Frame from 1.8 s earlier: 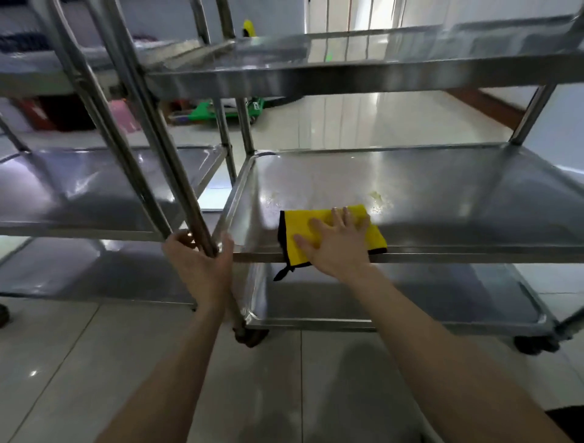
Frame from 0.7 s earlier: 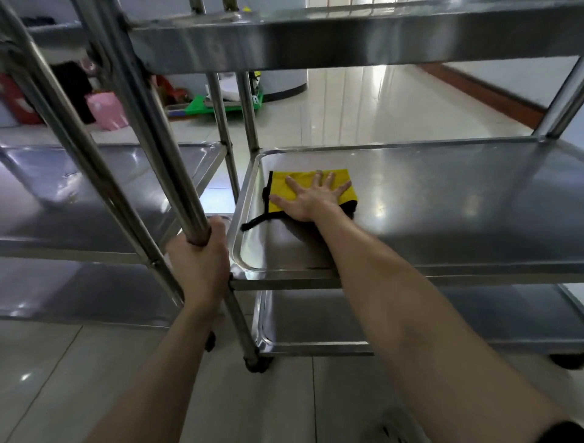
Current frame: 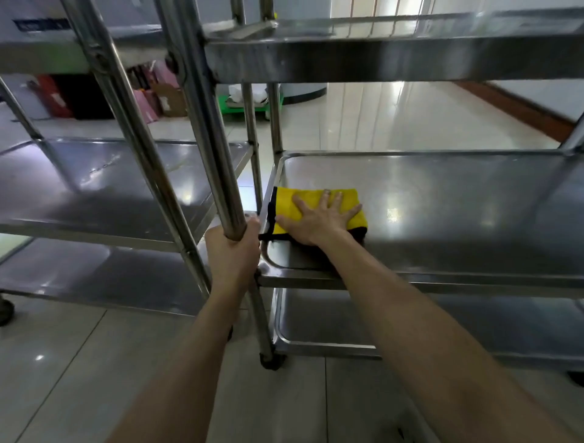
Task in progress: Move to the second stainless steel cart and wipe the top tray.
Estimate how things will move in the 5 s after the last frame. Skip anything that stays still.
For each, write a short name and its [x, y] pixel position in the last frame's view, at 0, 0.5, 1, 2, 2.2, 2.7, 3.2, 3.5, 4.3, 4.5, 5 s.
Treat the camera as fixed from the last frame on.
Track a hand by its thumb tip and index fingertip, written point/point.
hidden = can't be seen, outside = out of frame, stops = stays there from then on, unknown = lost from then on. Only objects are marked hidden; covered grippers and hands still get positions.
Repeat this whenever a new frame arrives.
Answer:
yellow cloth with black trim: [317, 213] [300, 206] [402, 236] [478, 227] [483, 199] [383, 201] [473, 225] [492, 219] [518, 195] outside [510, 227]
left hand: [253, 220]/[252, 239] [246, 209]/[239, 229] [254, 201]/[250, 219] [353, 229]/[336, 214] [357, 245]/[338, 218] [351, 223]/[325, 201] [403, 206]/[372, 194] [420, 220]/[399, 204] [428, 209]/[409, 217] [438, 204]/[412, 213] [430, 208]/[407, 213]
right hand: [278, 216]/[299, 195] [264, 210]/[278, 191] [365, 239]/[377, 216] [448, 227]/[451, 205] [448, 198]/[457, 183] [358, 211]/[354, 191] [451, 236]/[440, 209] [475, 227]/[461, 204] [496, 198]/[491, 181] [582, 205]/outside [490, 230]/[481, 208]

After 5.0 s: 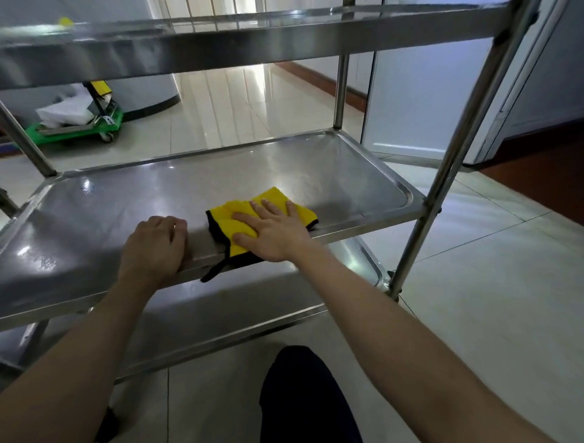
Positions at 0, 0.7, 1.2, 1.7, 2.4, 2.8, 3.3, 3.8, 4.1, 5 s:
yellow cloth with black trim: [259, 225] [353, 169] [245, 200] [237, 220] [163, 227] [160, 239] [100, 210] [25, 279] [59, 288] [96, 284]
left hand: [177, 228]/[174, 235] [190, 228]/[183, 235] [182, 223]/[182, 233] [133, 248]/[119, 233] [97, 223]/[95, 224] outside outside outside outside [45, 310]/[66, 315]
right hand: [236, 235]/[236, 212] [326, 173]/[335, 158] [219, 213]/[222, 194] [204, 237]/[210, 208] [126, 245]/[127, 223] [126, 258]/[124, 232] [44, 230]/[70, 204] outside [44, 325]/[8, 294] [115, 252]/[128, 229]

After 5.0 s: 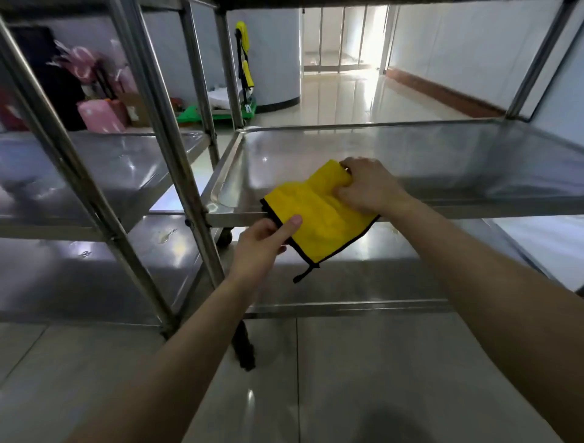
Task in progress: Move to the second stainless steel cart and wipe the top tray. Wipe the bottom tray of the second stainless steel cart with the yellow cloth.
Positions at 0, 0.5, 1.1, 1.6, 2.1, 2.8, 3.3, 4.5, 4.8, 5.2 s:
yellow cloth with black trim: [319, 212] [301, 315] [301, 279] [300, 282] [302, 287] [289, 257] [329, 278] [308, 288] [385, 277] [360, 262]
left hand: [301, 216]/[293, 232] [268, 303]/[252, 291] [271, 287]/[268, 275] [250, 316]/[227, 330] [231, 266]/[227, 287] [218, 272]/[217, 287] [218, 275]/[219, 286] [218, 276]/[217, 286] [219, 277]/[215, 286] [217, 278]/[216, 292]
right hand: [335, 189]/[342, 174] [335, 304]/[349, 298] [327, 272]/[329, 271] [274, 294]/[283, 272] [276, 289]/[284, 268] [260, 261]/[271, 244] [303, 284]/[309, 263] [286, 301]/[284, 277] [361, 280]/[367, 260] [329, 259]/[345, 246]

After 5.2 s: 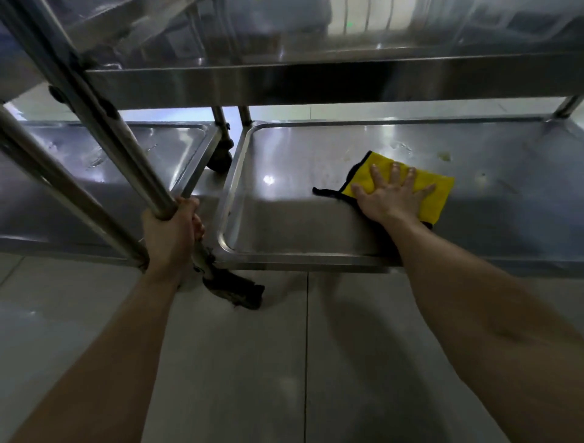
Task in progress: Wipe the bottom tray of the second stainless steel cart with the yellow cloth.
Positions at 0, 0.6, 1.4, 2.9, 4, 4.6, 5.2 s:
yellow cloth with black trim: [398, 189] [302, 221] [376, 223] [552, 207] [530, 241] [494, 199] [460, 226]
left hand: [196, 199]/[193, 218] [194, 196]/[201, 219] [299, 226]/[297, 217] [410, 225]/[385, 208] [410, 232]/[388, 210] [408, 232]/[393, 208] [314, 223]/[294, 202]
right hand: [355, 184]/[377, 167] [274, 231]/[270, 208] [359, 228]/[361, 196] [513, 197]/[524, 182] [510, 251]/[490, 223] [462, 199]/[464, 177] [430, 229]/[424, 200]

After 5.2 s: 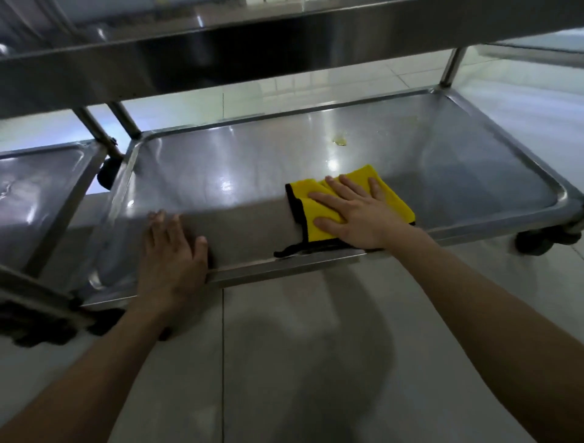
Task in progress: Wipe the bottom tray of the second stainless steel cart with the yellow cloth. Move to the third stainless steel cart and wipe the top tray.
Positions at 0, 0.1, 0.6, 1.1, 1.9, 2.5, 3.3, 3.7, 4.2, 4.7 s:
yellow cloth with black trim: [347, 208] [339, 189] [243, 233] [230, 223] [164, 265] [106, 325] outside hidden hidden hidden
left hand: [198, 235]/[177, 216] [206, 236]/[185, 211] [168, 240]/[160, 229] [11, 249]/[16, 266] [27, 251]/[16, 259] outside outside unknown
right hand: [317, 217]/[313, 188] [305, 198]/[307, 172] [221, 254]/[209, 230] [195, 238]/[191, 209] [159, 301]/[127, 270] [132, 323]/[91, 326] outside unknown

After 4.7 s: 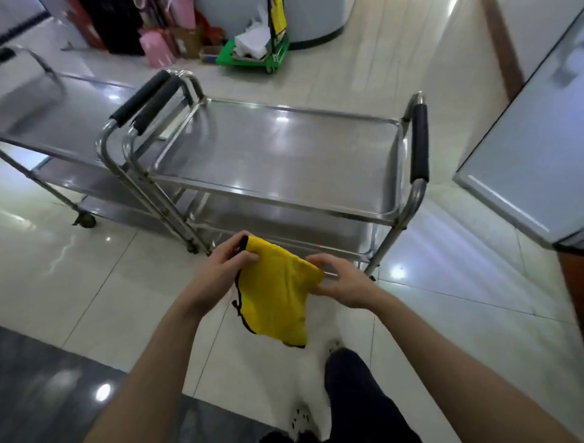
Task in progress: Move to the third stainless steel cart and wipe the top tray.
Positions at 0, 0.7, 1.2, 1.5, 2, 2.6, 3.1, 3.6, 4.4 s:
yellow cloth with black trim: [275, 290] [543, 166] [511, 103] [470, 62] [393, 55] [331, 82] [332, 102] [343, 143] [337, 210]
left hand: [259, 258]/[259, 257] [525, 133]/[526, 128] [499, 76]/[485, 79] [485, 72]/[468, 64] [388, 49]/[388, 49] [337, 88]/[330, 91] [348, 106]/[354, 111] [356, 146]/[351, 147] [361, 200]/[365, 202]
right hand: [307, 289]/[306, 264] [574, 163]/[550, 174] [507, 89]/[510, 102] [472, 53]/[468, 64] [394, 56]/[373, 39] [321, 71]/[315, 77] [312, 100]/[310, 109] [329, 143]/[323, 149] [338, 205]/[332, 212]

